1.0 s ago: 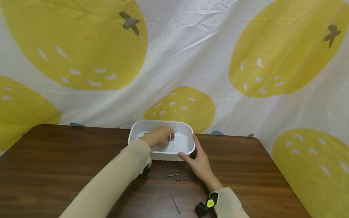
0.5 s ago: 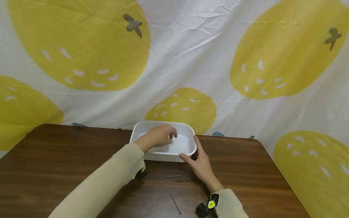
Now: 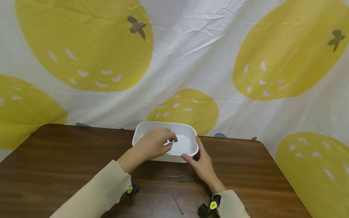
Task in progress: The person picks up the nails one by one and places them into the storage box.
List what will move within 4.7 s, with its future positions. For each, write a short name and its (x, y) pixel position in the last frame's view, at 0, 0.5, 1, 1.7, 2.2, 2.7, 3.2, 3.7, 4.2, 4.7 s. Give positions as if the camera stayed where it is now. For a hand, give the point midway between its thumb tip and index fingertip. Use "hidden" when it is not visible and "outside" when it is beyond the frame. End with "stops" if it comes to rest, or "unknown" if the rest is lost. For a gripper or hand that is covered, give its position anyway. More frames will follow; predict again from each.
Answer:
thin steel nail: (176, 177) (176, 177) (176, 177) (178, 176) (180, 176) (180, 176) (180, 176) (175, 162) (170, 147) (165, 140)
left hand: (176, 142) (178, 158) (179, 169) (180, 173) (181, 175) (181, 174) (181, 175) (180, 170) (172, 146) (165, 141)

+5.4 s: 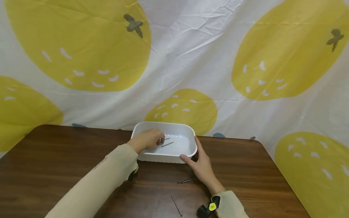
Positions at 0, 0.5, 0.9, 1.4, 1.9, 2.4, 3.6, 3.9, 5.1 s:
thin steel nail: (184, 180) (184, 180) (184, 180) (184, 180) (184, 180) hidden (183, 179) (182, 177) (178, 151)
left hand: (160, 142) (160, 142) (167, 139) (170, 151) (182, 165) (188, 174) (180, 177) (180, 175) (179, 150)

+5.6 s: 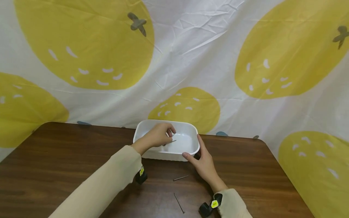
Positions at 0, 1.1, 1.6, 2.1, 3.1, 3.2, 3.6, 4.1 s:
left hand: (175, 135) (176, 137) (175, 136) (173, 132) (178, 157) (179, 163) (181, 171) (185, 174)

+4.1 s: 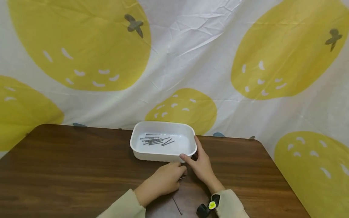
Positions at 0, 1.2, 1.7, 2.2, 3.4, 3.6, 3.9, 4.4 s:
thin steel nail: (182, 177) (181, 177) (178, 161) (172, 144) (164, 140) (165, 139) (165, 138) hidden
left hand: (182, 175) (181, 175) (178, 158) (173, 143) (164, 140) (164, 141) (163, 140) (167, 139)

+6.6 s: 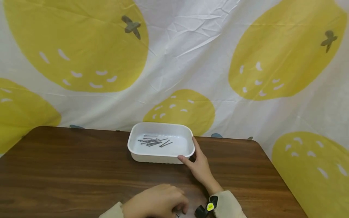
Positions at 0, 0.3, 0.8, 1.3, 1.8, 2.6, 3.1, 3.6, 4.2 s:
thin steel nail: (177, 214) (177, 213) hidden hidden hidden (161, 144) (163, 141) stops
left hand: (180, 208) (177, 209) (174, 202) (176, 198) (173, 180) (164, 144) (164, 140) stops

